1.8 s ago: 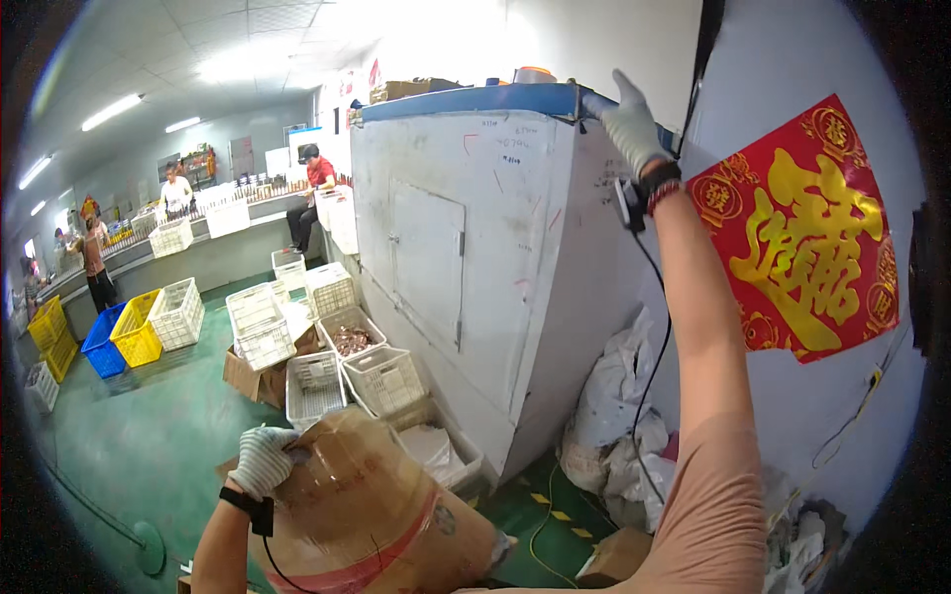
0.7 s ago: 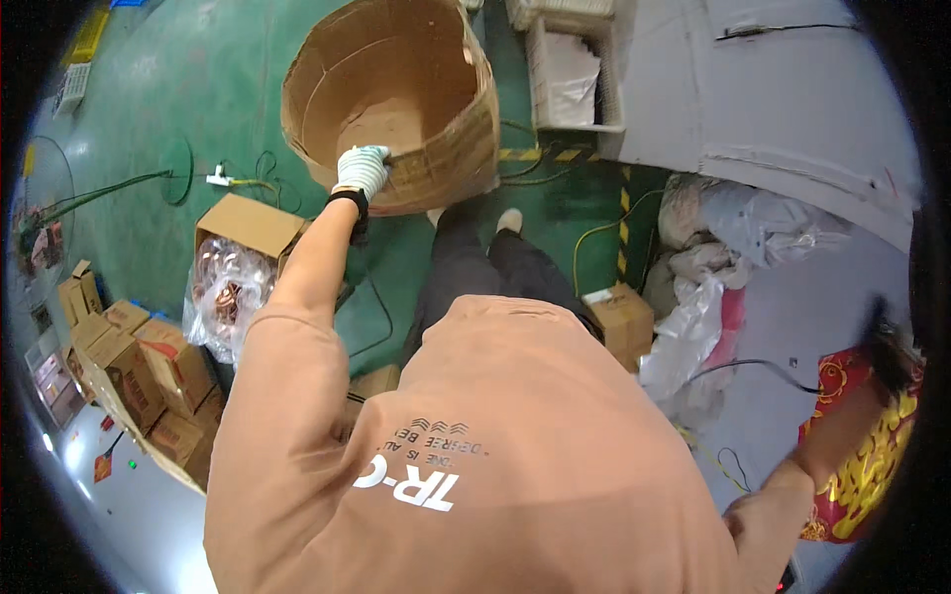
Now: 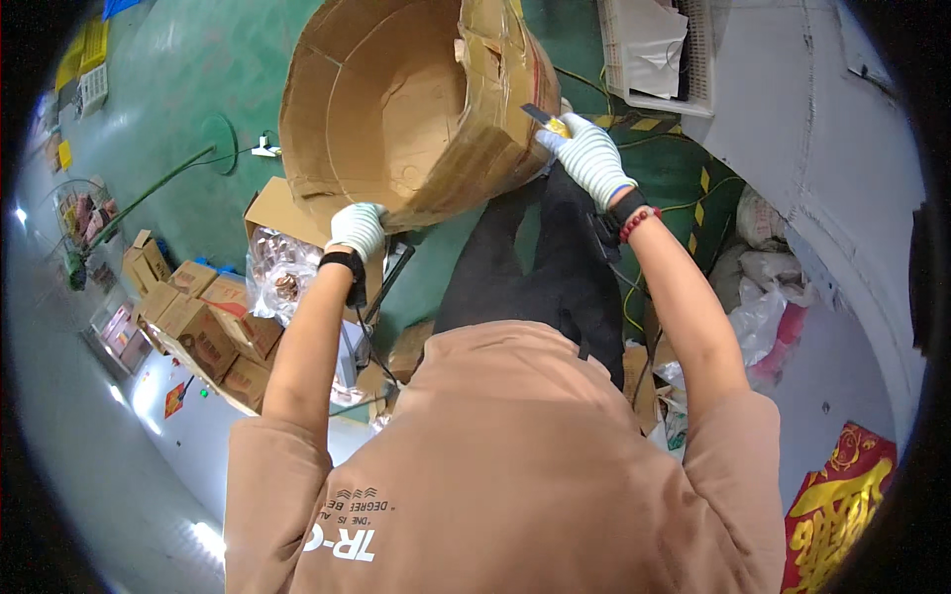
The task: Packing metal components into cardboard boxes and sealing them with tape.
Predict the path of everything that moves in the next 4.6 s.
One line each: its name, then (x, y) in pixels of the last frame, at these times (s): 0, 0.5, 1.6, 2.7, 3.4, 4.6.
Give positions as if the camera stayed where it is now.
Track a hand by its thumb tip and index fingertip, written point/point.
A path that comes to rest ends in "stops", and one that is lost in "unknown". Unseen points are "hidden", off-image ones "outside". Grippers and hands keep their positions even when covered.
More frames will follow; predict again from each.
rounded taped cardboard box with red stripe: (416, 107) (427, 97) (422, 113) (428, 79) (445, 76) (460, 71)
small knife with yellow handle: (547, 120) (515, 101) (505, 165) (504, 178) (528, 65) (557, 99)
left hand: (380, 225)/(382, 217) (481, 185)/(489, 159) (423, 233)/(453, 206) (460, 29)/(462, 39) (520, 97)/(517, 93) (515, 136)/(529, 112)
right hand: (541, 134)/(559, 129) (524, 106)/(527, 100) (512, 172)/(513, 166) (513, 193)/(517, 194) (550, 70)/(549, 69) (573, 103)/(574, 100)

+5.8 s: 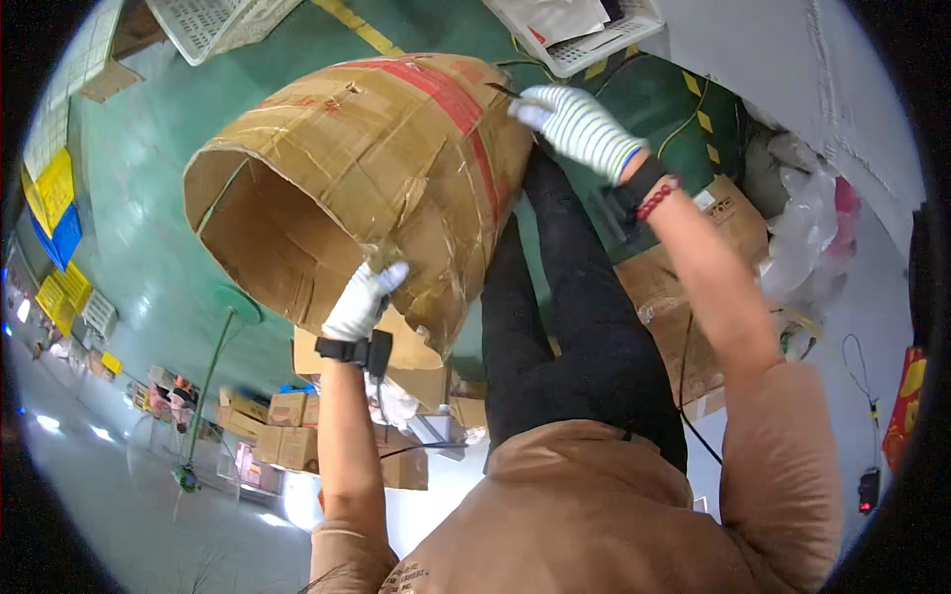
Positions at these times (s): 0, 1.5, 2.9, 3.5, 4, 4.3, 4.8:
rounded taped cardboard box with red stripe: (364, 193) (361, 198) (293, 220) (312, 249) (322, 253) (322, 253) (307, 266)
small knife with yellow handle: (510, 94) hidden (434, 164) (294, 188) (483, 73) (426, 163) (488, 66)
left hand: (399, 259)/(399, 239) (437, 386)/(440, 361) (352, 234)/(324, 200) (418, 264)/(382, 225) (423, 319)/(388, 286) (450, 344)/(417, 298) (401, 449)/(390, 418)
right hand: (520, 111)/(520, 104) (425, 297)/(410, 268) (447, 187)/(469, 163) (309, 162)/(309, 156) (503, 75)/(508, 67) (453, 147)/(444, 142) (502, 89)/(515, 77)

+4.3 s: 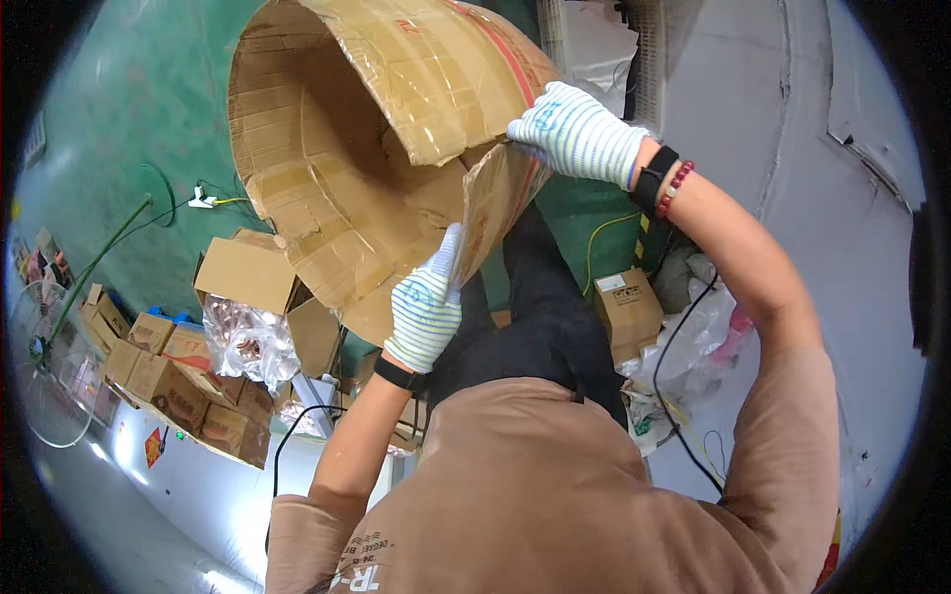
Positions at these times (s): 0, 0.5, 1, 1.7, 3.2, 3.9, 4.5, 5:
rounded taped cardboard box with red stripe: (386, 156) (375, 157) (339, 155) (371, 187) (371, 181) (402, 166) (378, 173) (371, 172)
small knife with yellow handle: (507, 140) (568, 107) hidden hidden (426, 157) (529, 127) (472, 139) (476, 128)
left hand: (449, 278)/(453, 226) (364, 365)/(379, 323) (326, 361)/(334, 329) (444, 159)/(446, 163) (449, 183)/(450, 178) (451, 213)/(444, 210) (429, 236)/(418, 237) (426, 234)/(423, 208)
right hand: (533, 140)/(527, 134) (571, 126)/(576, 123) (351, 133)/(379, 125) (514, 200)/(518, 195) (451, 161)/(451, 160) (543, 128)/(540, 132) (491, 139)/(488, 136) (473, 143)/(479, 155)

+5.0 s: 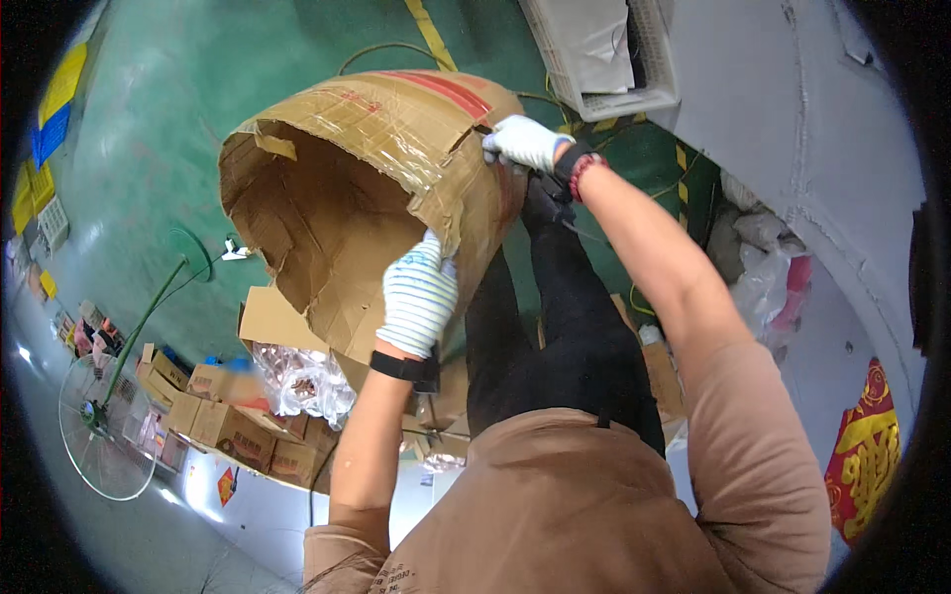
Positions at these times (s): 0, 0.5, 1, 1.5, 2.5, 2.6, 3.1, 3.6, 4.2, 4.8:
rounded taped cardboard box with red stripe: (371, 208) (237, 229) (314, 178) (503, 505) stops
small knife with yellow handle: (484, 134) (517, 121) (629, 213) (513, 213) (426, 378) (438, 408) (432, 429) (474, 442) (511, 460) (505, 464)
left hand: (446, 260)/(438, 233) (167, 209)/(163, 179) (546, 296)/(557, 251) (402, 390)/(399, 376) (568, 429)/(568, 420) (560, 439)/(561, 431) (569, 451)/(572, 442) (567, 460)/(568, 454) (563, 490)/(563, 485) (521, 471)/(522, 468)
right hand: (484, 150)/(494, 162) (512, 134)/(520, 127) (622, 216)/(618, 218) (517, 226)/(534, 215) (433, 382)/(431, 371) (442, 411)/(444, 402) (437, 432)/(431, 423) (479, 445)/(475, 437) (512, 463)/(511, 457) (505, 466)/(505, 461)

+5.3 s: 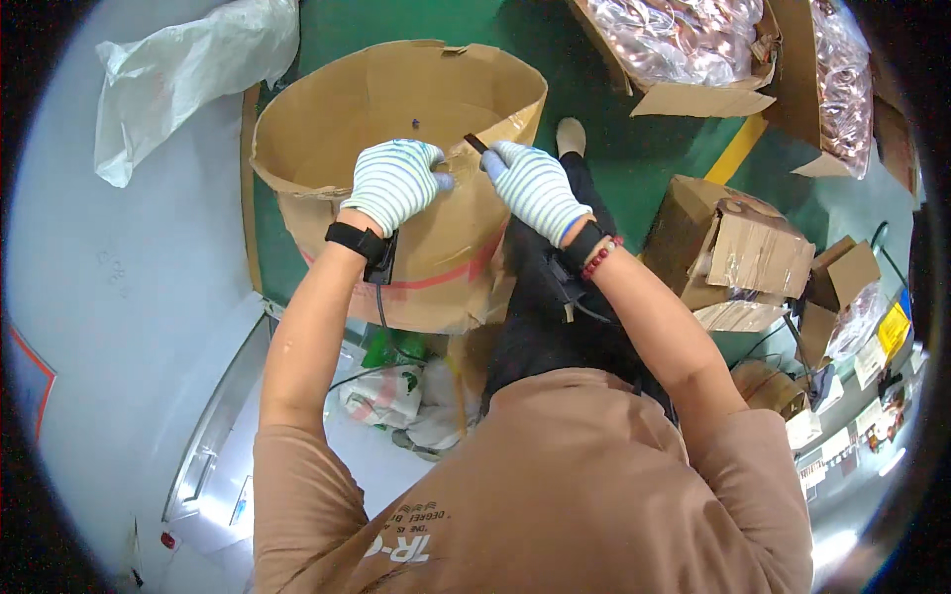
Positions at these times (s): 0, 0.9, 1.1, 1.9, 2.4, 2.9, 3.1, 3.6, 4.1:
small knife with yellow handle: (480, 147) (466, 246) (466, 228) (494, 237) (508, 242) (556, 228) (554, 246) hidden hidden
rounded taped cardboard box with red stripe: (401, 181) (387, 159) (402, 151) (417, 210) (398, 208) (403, 224) (398, 230) (396, 216) (500, 250)
left hand: (451, 181)/(433, 163) (366, 253)/(353, 238) (375, 251)/(367, 236) (519, 259)/(478, 215) (496, 244)/(485, 235) (428, 305)/(430, 285) (405, 316)/(409, 295) (336, 316)/(326, 307) (551, 301)/(541, 292)
right hand: (490, 158)/(497, 163) (478, 267)/(486, 260) (475, 239)/(483, 235) (554, 263)/(557, 264) (527, 247)/(532, 245) (571, 236)/(570, 233) (564, 263)/(566, 259) (592, 278)/(589, 275) (686, 367)/(685, 361)

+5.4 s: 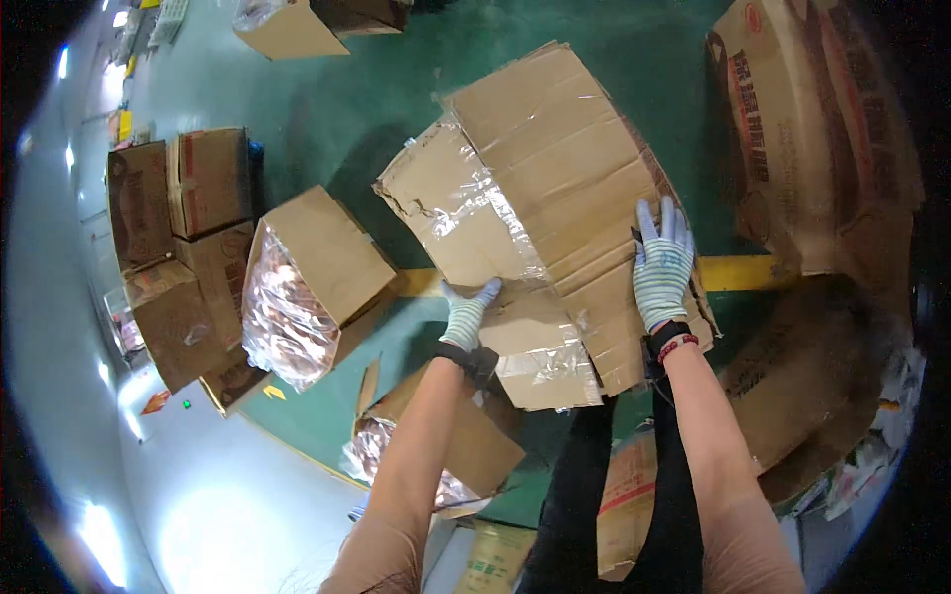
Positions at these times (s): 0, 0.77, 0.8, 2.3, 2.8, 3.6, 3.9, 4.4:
small knife with yellow handle: (637, 236) (618, 265) (618, 264) (626, 316) (687, 338) (691, 311) (693, 300) (658, 471)
rounded taped cardboard box with red stripe: (627, 505) (627, 505) (627, 505) (627, 505) (627, 505) (627, 505) (627, 505) (656, 566)
filled rectangular cardboard box with taped flaps: (542, 230) (549, 234) (548, 234) (559, 239) (589, 264) (564, 249) (551, 251) (551, 251)
left hand: (500, 282)/(447, 279) (514, 278)/(454, 286) (522, 277)/(461, 288) (576, 274)/(508, 273) (580, 277)/(515, 273) (591, 375)/(537, 370) (592, 526)/(566, 529) (592, 549)/(591, 550)
right hand: (644, 241)/(645, 203) (619, 258)/(622, 228) (621, 258)/(624, 229) (632, 325)/(620, 306) (692, 349)/(684, 330) (728, 312)/(722, 300) (694, 318)/(691, 303) (654, 485)/(659, 457)

